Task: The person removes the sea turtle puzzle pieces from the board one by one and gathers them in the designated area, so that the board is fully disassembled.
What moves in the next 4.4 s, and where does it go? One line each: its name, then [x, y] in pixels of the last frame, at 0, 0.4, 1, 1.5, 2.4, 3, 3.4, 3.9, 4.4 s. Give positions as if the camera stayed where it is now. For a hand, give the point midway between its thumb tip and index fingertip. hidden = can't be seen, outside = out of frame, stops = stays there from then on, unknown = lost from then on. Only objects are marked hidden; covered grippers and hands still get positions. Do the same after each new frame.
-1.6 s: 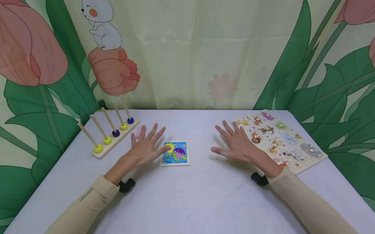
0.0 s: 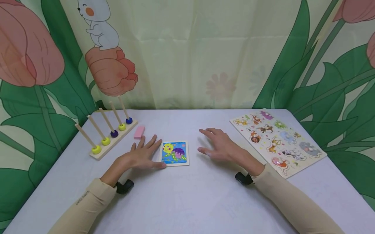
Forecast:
right hand: [201, 140] [196, 142] [186, 148] [177, 149] [171, 149] stops

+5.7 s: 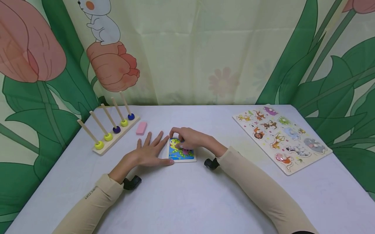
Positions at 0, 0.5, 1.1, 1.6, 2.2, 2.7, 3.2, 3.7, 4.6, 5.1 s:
jigsaw piece with yellow turtle face: [174, 142] [174, 142] [174, 142] [174, 142] [175, 141] [175, 141] [174, 141] [177, 141] [195, 140] [203, 141]
right hand: [174, 144] [174, 143] [174, 143] [174, 143] [175, 143] [174, 143] [174, 142] [177, 141] [198, 140] [205, 141]

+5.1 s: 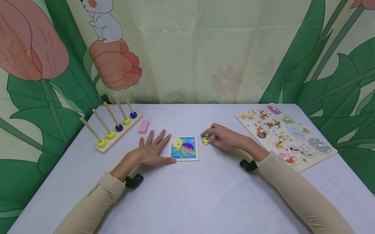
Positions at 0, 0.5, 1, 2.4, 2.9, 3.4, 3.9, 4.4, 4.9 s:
right hand: [207, 140] [208, 140] [208, 140] [189, 143] [181, 144] stops

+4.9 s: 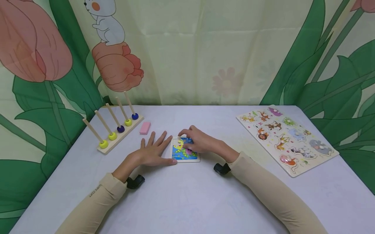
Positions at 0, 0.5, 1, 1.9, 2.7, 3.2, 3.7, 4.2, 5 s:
blue and yellow jigsaw piece: [185, 141] [185, 141] [185, 140] [189, 139] [207, 139] [217, 140] stops
right hand: [182, 142] [185, 143] [185, 143] [190, 141] [208, 140] [219, 141] [220, 142] [220, 142] [217, 141]

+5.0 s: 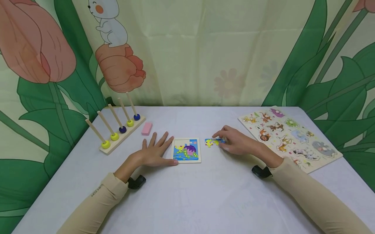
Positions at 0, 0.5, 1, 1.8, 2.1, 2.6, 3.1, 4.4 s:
right hand: [218, 142] [205, 144] [196, 146] [193, 148] [193, 148] [193, 148] [193, 147] [193, 143]

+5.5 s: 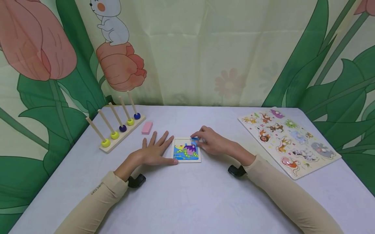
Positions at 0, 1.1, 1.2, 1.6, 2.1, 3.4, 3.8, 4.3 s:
blue jigsaw piece with pink spot: [195, 140] [222, 140] [223, 142] [229, 142] [230, 142] hidden hidden [231, 141]
right hand: [195, 142] [221, 143] [223, 143] [231, 142] [232, 142] [215, 141] [207, 143] [198, 145]

